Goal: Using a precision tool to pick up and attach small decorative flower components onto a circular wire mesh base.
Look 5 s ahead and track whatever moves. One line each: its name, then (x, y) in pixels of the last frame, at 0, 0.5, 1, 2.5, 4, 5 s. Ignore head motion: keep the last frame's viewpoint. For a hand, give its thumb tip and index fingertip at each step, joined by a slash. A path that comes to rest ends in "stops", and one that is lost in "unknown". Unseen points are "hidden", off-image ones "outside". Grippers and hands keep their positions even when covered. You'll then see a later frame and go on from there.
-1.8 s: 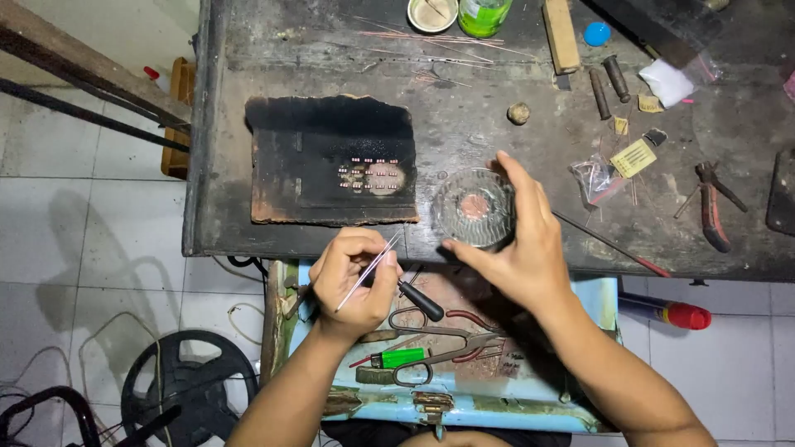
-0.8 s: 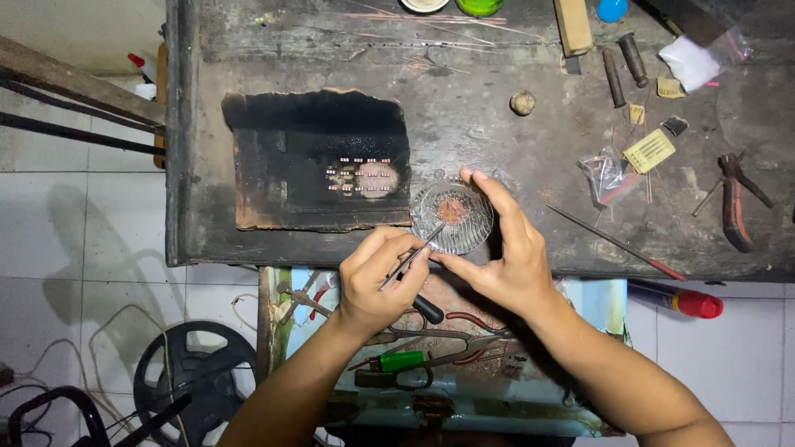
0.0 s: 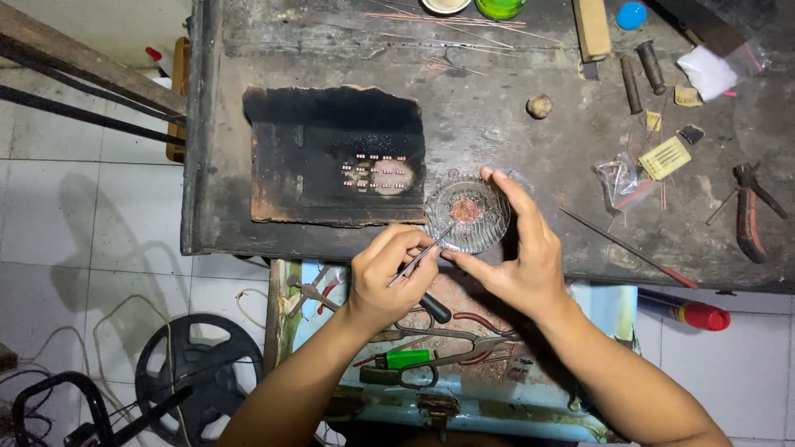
metal tweezers: (422, 255) (384, 268) (363, 237) (360, 226) (422, 254) (378, 231)
left hand: (433, 246)/(432, 246) (406, 243)/(401, 246) (363, 217)/(367, 226) (366, 207)/(366, 213) (434, 233)/(432, 236) (383, 213)/(381, 220)

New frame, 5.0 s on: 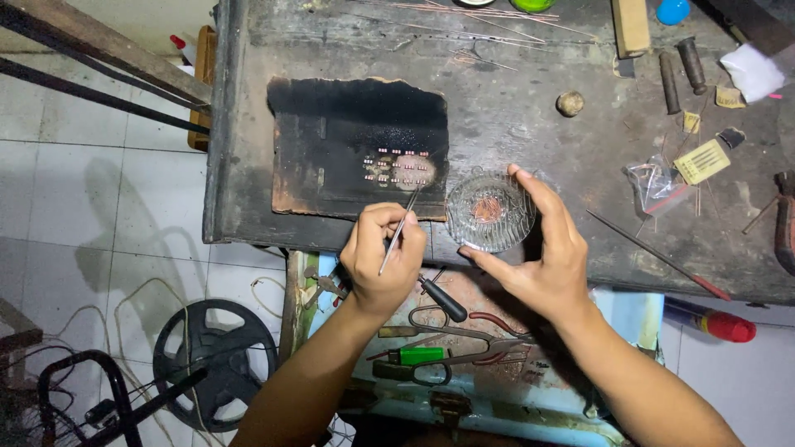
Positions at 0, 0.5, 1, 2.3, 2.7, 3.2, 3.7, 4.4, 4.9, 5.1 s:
metal tweezers: (399, 231) (401, 229) (401, 228) (444, 255) (446, 251) (367, 228) (373, 225) (445, 252) (443, 252) (392, 252)
left hand: (404, 212)/(402, 220) (405, 208)/(405, 216) (404, 207)/(403, 217) (456, 238)/(454, 244) (458, 235)/(457, 239) (372, 206)/(371, 218) (378, 204)/(376, 216) (460, 235)/(459, 237) (458, 237)/(456, 238) (407, 229)/(405, 236)

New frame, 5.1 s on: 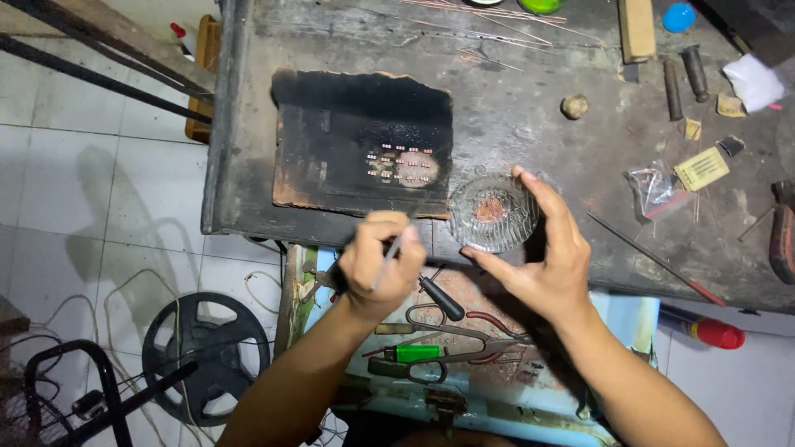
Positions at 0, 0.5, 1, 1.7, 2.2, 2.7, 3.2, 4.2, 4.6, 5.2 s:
metal tweezers: (394, 248) (375, 223) (403, 260) (448, 250) (371, 232) (356, 219) (358, 218) (358, 217) (360, 220) (428, 262)
left hand: (409, 226)/(408, 233) (380, 201)/(378, 213) (430, 232)/(427, 237) (462, 235)/(462, 237) (377, 215)/(376, 223) (357, 203)/(360, 214) (356, 204)/(361, 214) (360, 202)/(363, 211) (365, 201)/(366, 209) (451, 242)/(447, 243)

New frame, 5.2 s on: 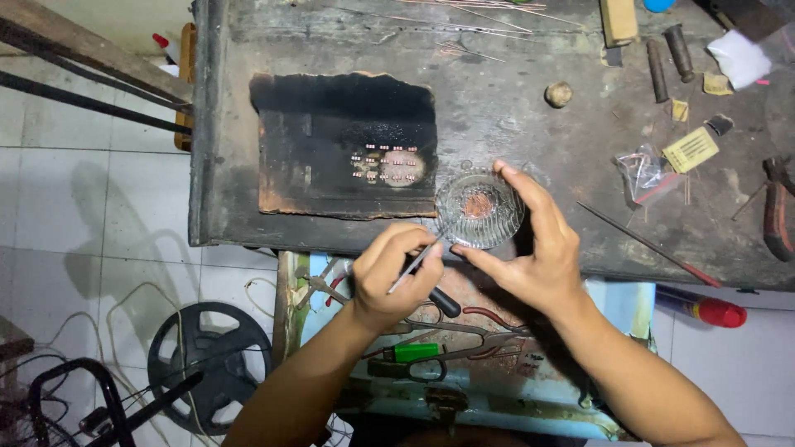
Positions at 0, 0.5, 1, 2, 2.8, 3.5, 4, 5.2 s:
metal tweezers: (416, 262) (432, 251) (438, 247) (329, 217) (331, 217) (375, 256) (427, 256) (378, 242)
left hand: (438, 241)/(434, 242) (447, 234)/(445, 236) (451, 232)/(447, 233) (331, 198)/(334, 209) (337, 204)/(334, 205) (397, 234)/(394, 233) (446, 240)/(441, 236) (398, 224)/(395, 225)

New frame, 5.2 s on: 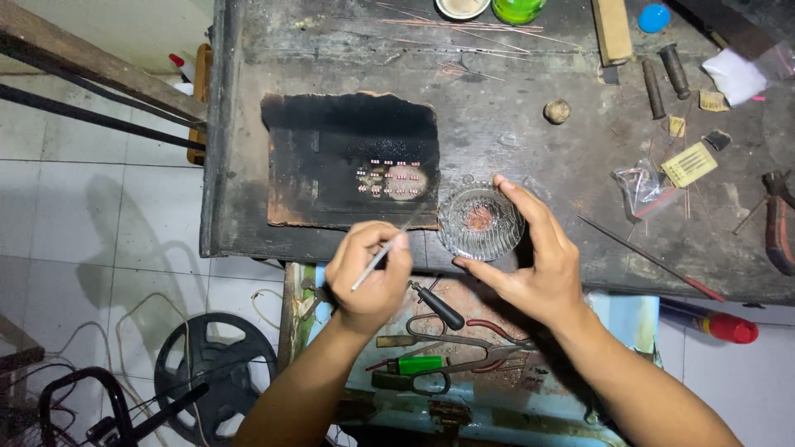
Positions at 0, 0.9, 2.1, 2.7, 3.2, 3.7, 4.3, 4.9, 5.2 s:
metal tweezers: (381, 253) (373, 221) (401, 263) (376, 221) (400, 268) (438, 261) (436, 262) (431, 258) (428, 262)
left hand: (401, 237)/(398, 237) (382, 208)/(377, 209) (427, 241)/(421, 239) (386, 205)/(381, 212) (425, 244)/(419, 244) (453, 250)/(450, 247) (455, 248)/(450, 243) (448, 247)/(443, 243) (447, 247)/(441, 245)

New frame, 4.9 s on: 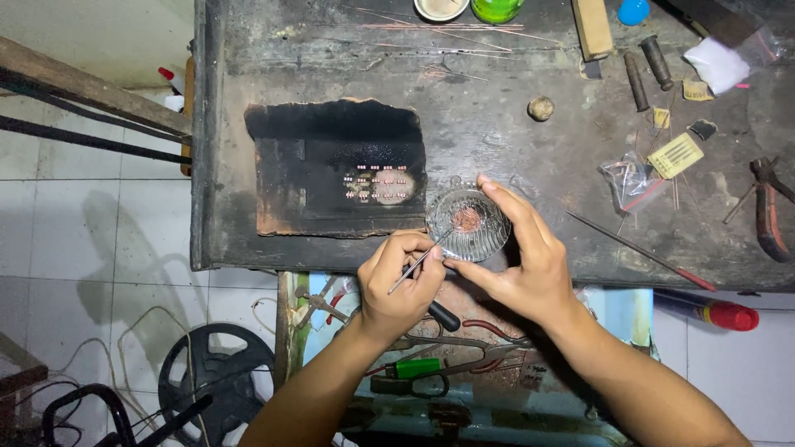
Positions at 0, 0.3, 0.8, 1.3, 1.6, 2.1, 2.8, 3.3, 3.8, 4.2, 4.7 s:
metal tweezers: (419, 262) (416, 266) (425, 258) (361, 227) (371, 222) (374, 221) (417, 271) (421, 267) (371, 258) (378, 229) (378, 233)
left hand: (435, 250)/(429, 246) (434, 250)/(428, 248) (441, 247)/(436, 240) (369, 213)/(365, 214) (378, 208)/(375, 210) (380, 208)/(377, 209) (436, 254)/(433, 251) (439, 250)/(433, 247) (385, 235)/(382, 234) (385, 215)/(382, 217) (388, 216)/(383, 215)

